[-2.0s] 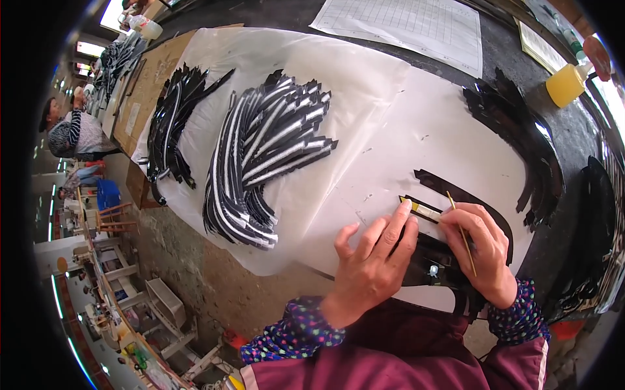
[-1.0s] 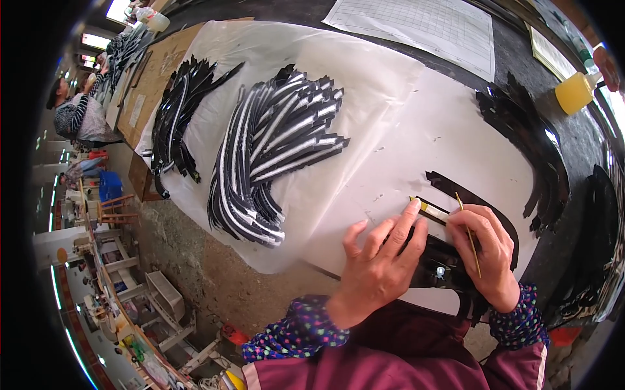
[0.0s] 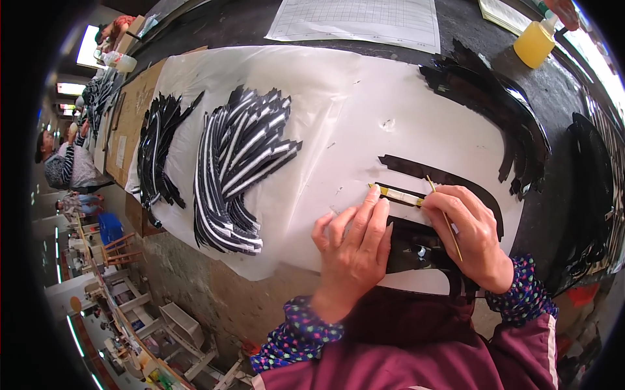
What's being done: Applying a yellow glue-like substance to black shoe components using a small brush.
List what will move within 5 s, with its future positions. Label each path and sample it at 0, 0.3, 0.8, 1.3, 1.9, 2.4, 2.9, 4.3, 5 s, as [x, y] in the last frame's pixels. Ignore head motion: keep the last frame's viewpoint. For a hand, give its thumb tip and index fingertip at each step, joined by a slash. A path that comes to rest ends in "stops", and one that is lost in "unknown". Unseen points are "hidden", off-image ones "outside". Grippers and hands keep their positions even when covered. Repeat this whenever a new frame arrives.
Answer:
thin yellow applicator stick: [447, 219] [452, 219] [457, 218] [442, 179] [435, 183] [442, 172] [456, 189] [445, 190] [483, 183]
yellow and white ruler strip: [398, 196] [403, 196] [406, 195] [395, 186] [396, 186] [398, 186] [422, 159] [414, 169] [442, 155]
curved black shoe strip: [415, 198] [424, 200] [425, 202] [400, 192] [398, 196] [404, 194] [435, 159] [453, 172] [453, 172]
curved black shoe strip: hidden hidden hidden hidden hidden hidden hidden [431, 223] [440, 210]
left hand: [384, 226]/[382, 202] [378, 226]/[394, 199] [380, 226]/[401, 196] [386, 227]/[401, 199] [393, 228]/[400, 200] [389, 224]/[400, 195] [382, 217]/[375, 189] [388, 205]/[392, 200] [408, 235]/[417, 202]
right hand: [430, 211]/[431, 200] [437, 210]/[438, 202] [437, 208]/[435, 195] [407, 177]/[401, 186] [401, 183]/[397, 186] [405, 181]/[402, 179] [444, 180]/[439, 167] [436, 187]/[433, 169] [470, 168]/[472, 157]

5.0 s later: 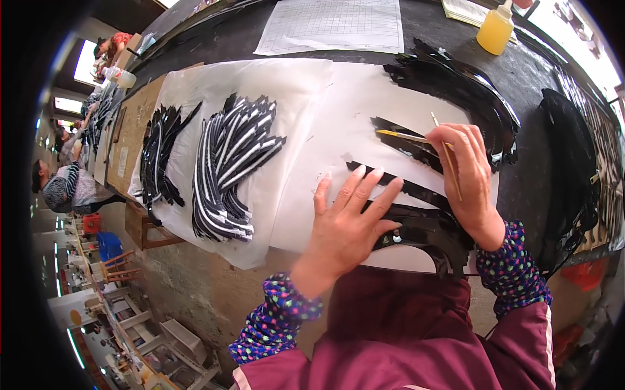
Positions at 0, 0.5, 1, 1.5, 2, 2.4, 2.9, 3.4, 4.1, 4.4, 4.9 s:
thin yellow applicator stick: [448, 157] [414, 194] [414, 210] [413, 208] [412, 206] [412, 205] [411, 205] [417, 207] [402, 159] [395, 162] [410, 159]
yellow and white ruler strip: [406, 136] [376, 172] [378, 180] [378, 182] [379, 183] [377, 181] [377, 180] [377, 183] [368, 172] [367, 173] [383, 178]
curved black shoe strip: [415, 190] [393, 183] [384, 186] [382, 181] [381, 182] [380, 181] [382, 180] [388, 182] [367, 176] [365, 178] [392, 190]
left hand: [387, 217]/[392, 184] [391, 222]/[386, 186] [373, 220]/[364, 188] [373, 219]/[365, 191] [371, 220]/[365, 190] [366, 216]/[363, 193] [367, 215]/[363, 191] [361, 215]/[368, 183] [364, 211]/[371, 180] stops
right hand: [435, 146]/[433, 134] [408, 185]/[397, 169] [406, 205]/[395, 187] [406, 204]/[393, 189] [405, 198]/[393, 188] [404, 198]/[392, 186] [405, 201]/[394, 185] [409, 203]/[401, 187] [373, 162]/[370, 168] [368, 165]/[366, 168] [383, 158]/[380, 160]

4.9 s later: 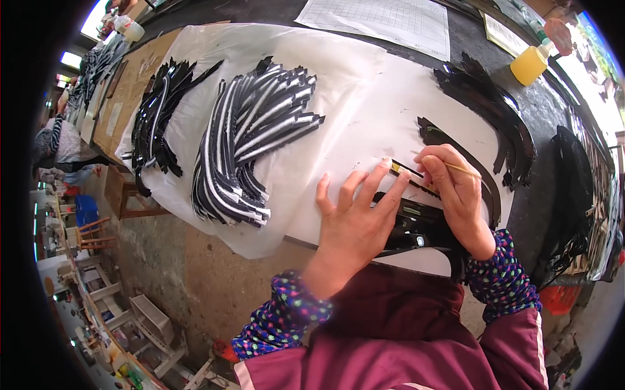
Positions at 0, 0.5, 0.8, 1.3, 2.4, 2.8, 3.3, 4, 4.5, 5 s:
thin yellow applicator stick: [449, 165] [448, 178] [458, 172] [461, 172] [436, 208] [433, 211] [433, 212] stops
yellow and white ruler strip: [414, 177] [419, 159] [431, 146] [434, 147] [407, 180] stops
curved black shoe strip: [428, 191] [427, 170] [439, 157] [451, 167] stops
curved black shoe strip: hidden [418, 205] [423, 206] [434, 212] [413, 188] stops
left hand: [388, 204]/[404, 176] [384, 202]/[386, 171] [376, 195]/[375, 185] [389, 179]/[384, 183] [392, 212]/[398, 178] [393, 210]/[397, 180] [394, 206]/[395, 178] [388, 207]/[394, 180] stops
right hand: [424, 159]/[419, 159] [436, 171]/[436, 165] [445, 162]/[446, 157] [447, 157]/[450, 151] [423, 201]/[421, 184] [423, 208]/[419, 184] [421, 210]/[417, 186] stops

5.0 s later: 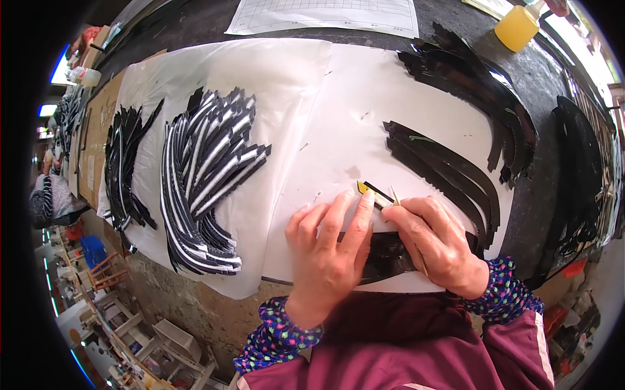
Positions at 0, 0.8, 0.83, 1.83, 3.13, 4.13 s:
thin yellow applicator stick: [411, 234] [423, 243] [424, 244] [423, 186] [425, 203] [437, 188]
yellow and white ruler strip: [378, 198] [386, 201] [386, 202] [380, 191] [418, 159] [404, 167]
curved black shoe strip: [389, 200] [399, 204] [400, 204] [395, 202] [397, 176] [397, 183]
left hand: [362, 227]/[366, 198] [362, 225]/[369, 196] [363, 226]/[372, 197] [365, 223]/[383, 197] [350, 229]/[349, 208] [354, 252]/[354, 239]
right hand: [401, 231]/[393, 207] [419, 237]/[412, 218] [418, 236]/[412, 218] [388, 185]/[381, 186] [410, 194]/[409, 182] [426, 179]/[426, 167]

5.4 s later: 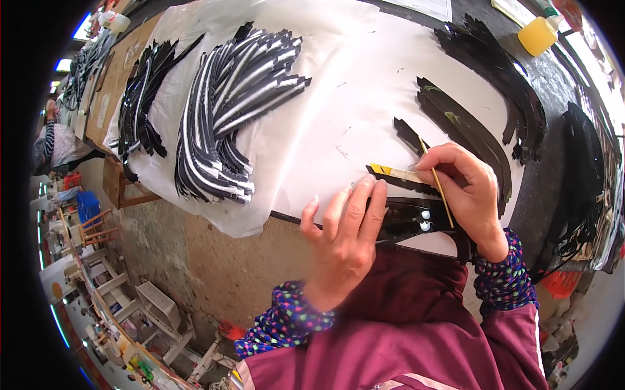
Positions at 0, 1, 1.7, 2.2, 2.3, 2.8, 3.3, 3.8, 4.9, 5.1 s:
thin yellow applicator stick: [437, 182] [431, 189] [430, 192] [427, 192] [426, 192] [426, 192] [435, 190] [435, 176] [430, 192] [430, 188]
curved black shoe strip: [412, 185] [409, 187] [408, 187] [407, 187] [406, 187] [407, 188] [412, 183] [400, 183] [402, 180] [401, 172]
left hand: [368, 212]/[378, 183] [369, 216]/[379, 191] [370, 216]/[380, 190] [370, 212]/[384, 187] [370, 211]/[386, 186] [370, 214]/[390, 186] [368, 212]/[390, 185] [371, 215]/[392, 189] [371, 210]/[388, 183] [370, 204]/[374, 184]
right hand: [428, 172]/[423, 163] [428, 179]/[422, 176] [427, 183]/[419, 180] [427, 183]/[418, 178] [426, 183]/[418, 177] [423, 182]/[416, 177] [419, 180]/[418, 169] [401, 169]/[397, 178] [412, 185]/[407, 172] [415, 179]/[411, 168]

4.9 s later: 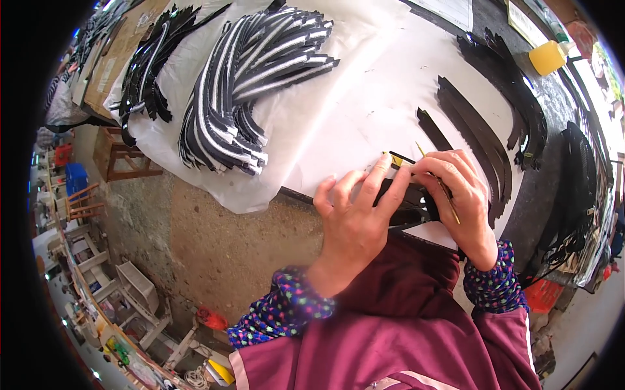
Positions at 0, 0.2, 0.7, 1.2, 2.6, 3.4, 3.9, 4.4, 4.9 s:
thin yellow applicator stick: [440, 183] [440, 179] [447, 165] [537, 196] [535, 288] [498, 294] [515, 299] [530, 294] [529, 296]
yellow and white ruler strip: [405, 165] [412, 157] [440, 145] [539, 180] [551, 228] stops
curved black shoe strip: [412, 171] [413, 162] [427, 134] [458, 145] stops
curved black shoe strip: hidden hidden [426, 188] [457, 168] [489, 196] stops
left hand: [379, 196]/[400, 171] [379, 191]/[387, 170] [394, 179]/[400, 164] [423, 169]/[439, 157] [448, 265]/[474, 263] [441, 270]/[473, 278] [447, 272]/[474, 281] [447, 276]/[474, 281] [449, 276]/[475, 274]
right hand: [423, 175]/[421, 161] [426, 170]/[425, 158] [437, 147]/[437, 138] [529, 180]/[532, 173] [527, 270]/[539, 271] [487, 281]/[499, 282] [503, 286]/[517, 286] [527, 279]/[533, 278] [525, 278]/[531, 286]

